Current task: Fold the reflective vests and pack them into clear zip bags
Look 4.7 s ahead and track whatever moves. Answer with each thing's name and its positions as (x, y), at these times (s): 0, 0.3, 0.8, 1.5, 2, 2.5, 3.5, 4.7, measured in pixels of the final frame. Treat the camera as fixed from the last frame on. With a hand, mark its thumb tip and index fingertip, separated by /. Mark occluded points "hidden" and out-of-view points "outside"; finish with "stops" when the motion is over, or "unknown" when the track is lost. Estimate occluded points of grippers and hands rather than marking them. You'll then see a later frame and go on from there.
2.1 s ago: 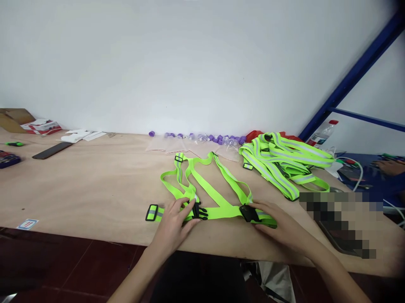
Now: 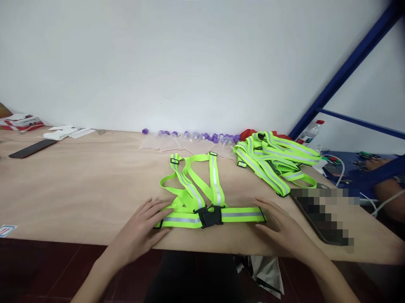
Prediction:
left hand: (169, 228)/(178, 210) (161, 226)/(171, 207) (160, 198)/(163, 183) (149, 226)/(159, 211) (202, 257)/(215, 235) (226, 259)/(229, 232) (228, 253)/(226, 223) (225, 255)/(226, 228)
right hand: (256, 220)/(251, 202) (261, 222)/(252, 207) (277, 196)/(265, 184) (262, 229)/(256, 221) (258, 224)/(250, 217) (210, 183)/(204, 181) (213, 177)/(209, 175) (178, 164)/(178, 161)

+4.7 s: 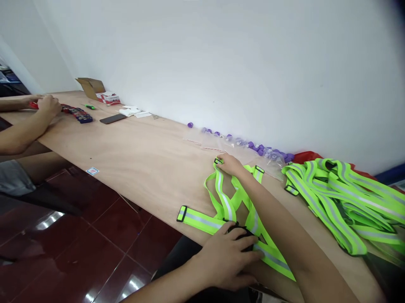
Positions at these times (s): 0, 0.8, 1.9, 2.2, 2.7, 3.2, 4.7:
neon green reflective strap vest: (235, 206) (241, 205) (240, 212) (241, 212) (240, 213) (240, 213) (245, 217)
left hand: (260, 283)/(265, 255) (253, 276)/(261, 257) (243, 278)/(251, 255) (242, 283)/(253, 255) (244, 283)/(256, 258) (242, 279)/(255, 259) (184, 232)/(191, 211)
right hand: (217, 165)/(217, 162) (226, 152)/(224, 148) (240, 173)/(241, 173) (241, 168)/(241, 165) (264, 177)/(263, 172) (263, 176)/(263, 173) outside/(322, 275)

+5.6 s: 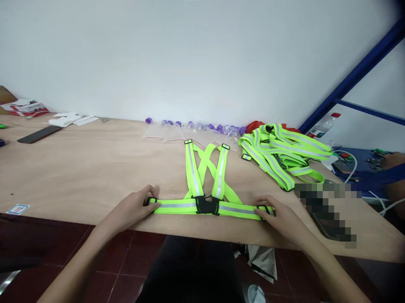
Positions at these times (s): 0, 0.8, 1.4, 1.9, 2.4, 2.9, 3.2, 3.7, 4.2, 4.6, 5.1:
left hand: (159, 201)/(153, 200) (227, 160)/(224, 151) (233, 157)/(224, 145) (206, 151)/(197, 141) (203, 151)/(191, 143) (188, 179)/(187, 173) (154, 205)/(143, 219) (161, 217)/(152, 219) (162, 217)/(154, 209) (161, 221)/(155, 207) (161, 210)/(163, 191)
right hand: (257, 207)/(256, 201) (195, 227)/(192, 201) (195, 224)/(191, 201) (196, 222)/(191, 202) (197, 221)/(192, 204) (202, 217)/(197, 200) (265, 213)/(268, 206) (260, 208)/(264, 211) (261, 213)/(268, 198) (263, 211)/(266, 201) (270, 212)/(273, 200)

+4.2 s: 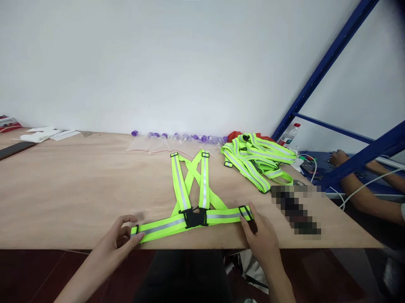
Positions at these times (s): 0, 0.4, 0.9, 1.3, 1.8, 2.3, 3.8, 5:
left hand: (144, 229)/(137, 223) (143, 236)/(139, 221) (144, 223)/(147, 203) (160, 238)/(166, 215) (176, 242)/(179, 214) (167, 232)/(166, 207) (155, 223)/(157, 204) (149, 223)/(154, 204)
right hand: (242, 216)/(248, 201) (243, 214)/(246, 205) (249, 214)/(252, 203) (235, 221)/(240, 204) (223, 228)/(235, 206) (215, 226)/(225, 208) (239, 226)/(241, 211) (237, 229)/(237, 212)

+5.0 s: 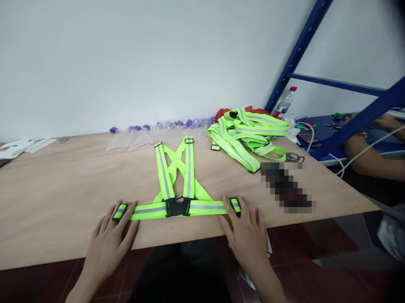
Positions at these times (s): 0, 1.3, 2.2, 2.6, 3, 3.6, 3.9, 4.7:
neon green reflective strap vest: (177, 187) (182, 186) (169, 184) (171, 181) (173, 184) (173, 183) (173, 184) (179, 178)
left hand: (130, 224)/(136, 204) (147, 219)/(138, 193) (144, 220)/(147, 199) (163, 211)/(166, 193) (164, 212)/(166, 198) (153, 216)/(159, 202) (142, 211)/(150, 203) (197, 210)/(204, 212)
right hand: (223, 215)/(223, 198) (242, 193)/(246, 203) (164, 215)/(156, 209) (175, 218)/(159, 216) (192, 211)/(184, 202) (166, 215)/(158, 211) (166, 217)/(159, 212) (164, 237)/(167, 221)

